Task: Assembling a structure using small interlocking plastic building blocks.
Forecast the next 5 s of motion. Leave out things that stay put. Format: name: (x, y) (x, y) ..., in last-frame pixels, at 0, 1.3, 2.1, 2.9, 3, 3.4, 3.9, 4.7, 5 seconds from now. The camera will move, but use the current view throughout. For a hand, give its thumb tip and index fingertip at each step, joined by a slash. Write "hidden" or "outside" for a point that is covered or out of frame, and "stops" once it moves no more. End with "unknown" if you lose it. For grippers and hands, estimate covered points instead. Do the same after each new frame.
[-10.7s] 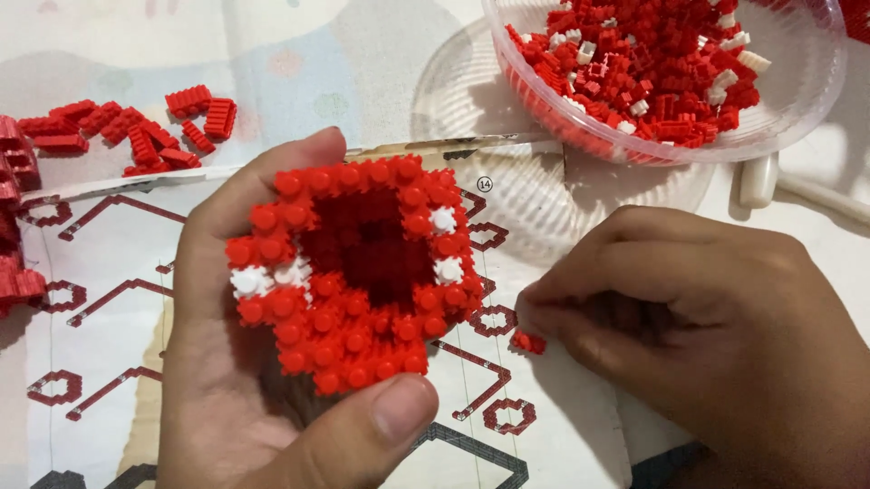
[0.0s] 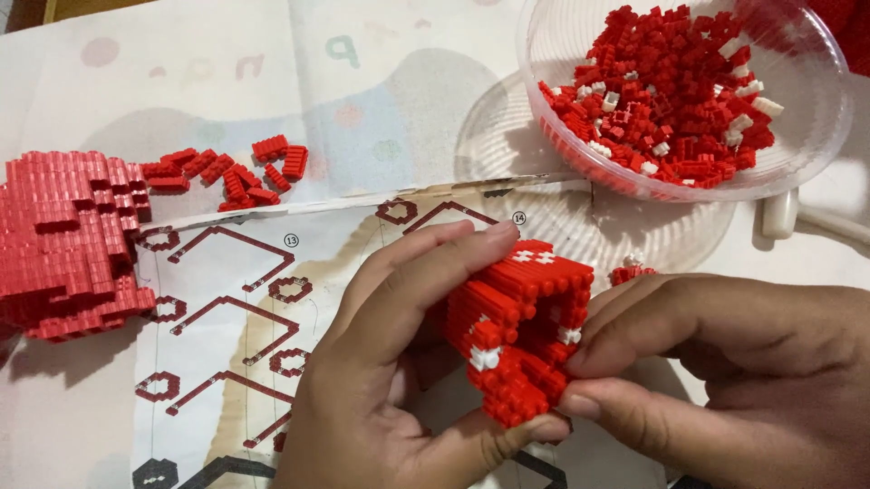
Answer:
hollow red and white block structure: (519, 330) (426, 352) (428, 356) (418, 350) (426, 343) (400, 303) (425, 325) (436, 321) (436, 324)
left hand: (558, 427)/(500, 238) (447, 467)/(397, 271) (454, 447)/(409, 290) (479, 452)/(413, 263) (480, 434)/(416, 254) (436, 389)/(386, 225) (486, 401)/(412, 236) (498, 396)/(424, 235) (495, 397)/(424, 235)

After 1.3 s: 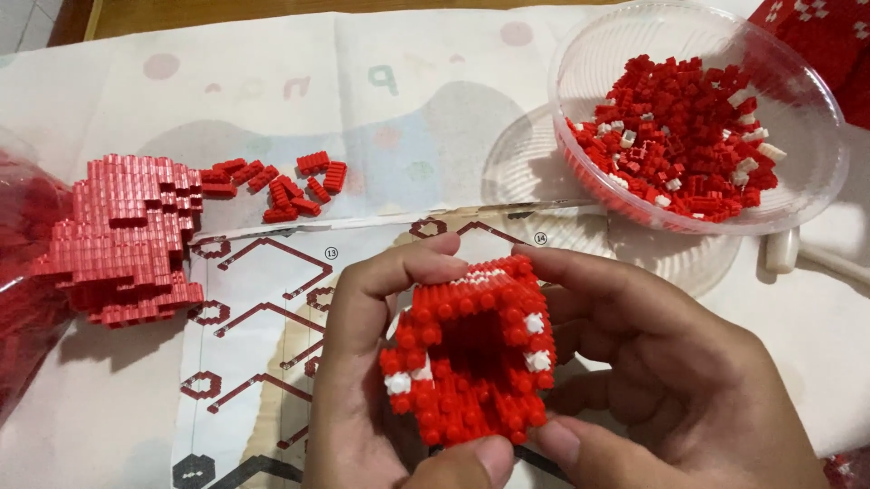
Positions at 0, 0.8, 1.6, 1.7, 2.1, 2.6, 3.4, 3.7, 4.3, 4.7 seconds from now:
hollow red and white block structure: (469, 353) (464, 359) (465, 350) (469, 345) (448, 308) (467, 330) (476, 327) stops
small red block: (635, 305) (635, 305) (635, 305) (635, 305) (635, 305) (635, 305) (635, 305) (637, 303) (607, 363) (601, 362)
left hand: (502, 446)/(451, 280) (489, 441)/(455, 297) (537, 428)/(464, 273) (535, 415)/(465, 266) (490, 381)/(430, 239) (523, 398)/(453, 250) (536, 394)/(462, 250) stops
right hand: (527, 427)/(518, 259) (521, 434)/(519, 270) (557, 406)/(529, 255) (583, 379)/(556, 250) (734, 314)/(684, 244) (669, 330)/(654, 290) (674, 301)/(663, 290) (641, 317)/(632, 293) (621, 378)/(596, 335) (611, 367)/(612, 362)

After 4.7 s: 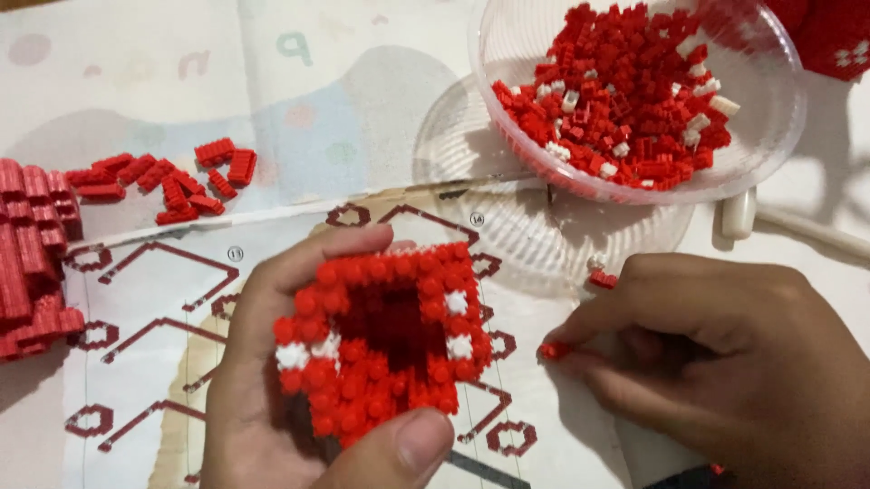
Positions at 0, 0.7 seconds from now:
small red block: (552, 350) (530, 321)
left hand: (444, 419)/(375, 244) (462, 420)/(387, 246)
right hand: (564, 355)/(564, 349) (538, 337)/(546, 323)

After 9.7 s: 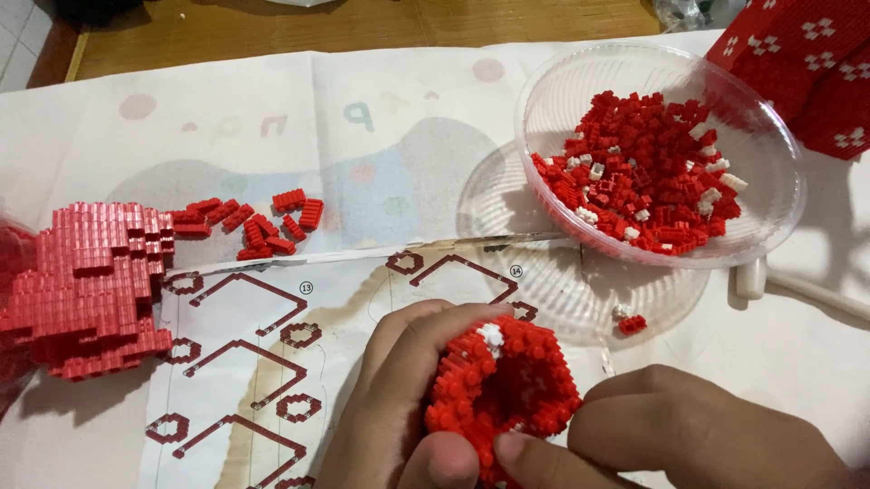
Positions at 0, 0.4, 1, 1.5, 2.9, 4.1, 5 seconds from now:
hollow red and white block structure: (500, 391) (504, 392) (500, 391) (460, 393) (477, 396) (470, 407) (493, 382)
left hand: (444, 448)/(509, 316) (449, 438)/(514, 314) (461, 438)/(513, 314) (391, 405)/(472, 322) (446, 432)/(450, 286) (508, 458)/(474, 335) (526, 468)/(484, 284)

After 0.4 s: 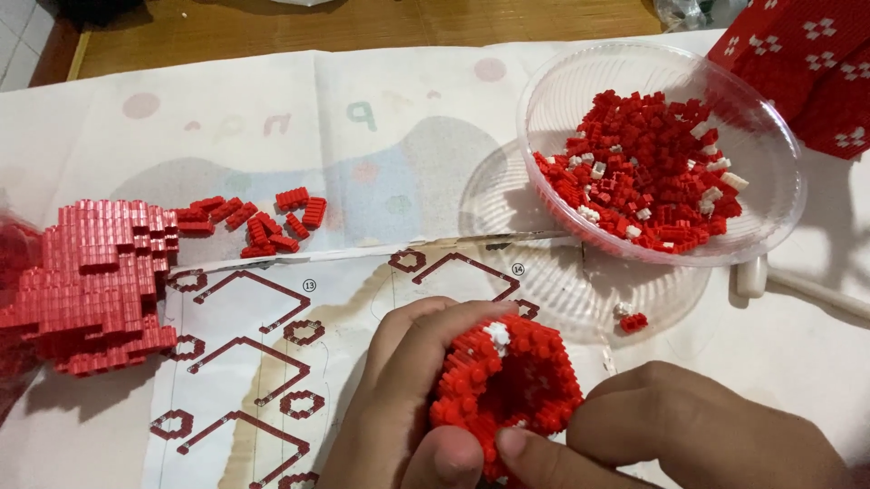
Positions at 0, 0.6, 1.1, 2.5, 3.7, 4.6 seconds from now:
hollow red and white block structure: (504, 391) (500, 390) (461, 391) (478, 395) (471, 406) (494, 381)
left hand: (451, 435)/(515, 313) (462, 436)/(513, 313) (393, 403)/(473, 321) (447, 430)/(451, 285) (508, 457)/(475, 333) (527, 466)/(485, 283)
right hand: (638, 444)/outside (502, 454)/outside (560, 468)/(550, 363) (563, 416)/(510, 294) (524, 462)/(489, 307) (558, 417)/(501, 278)

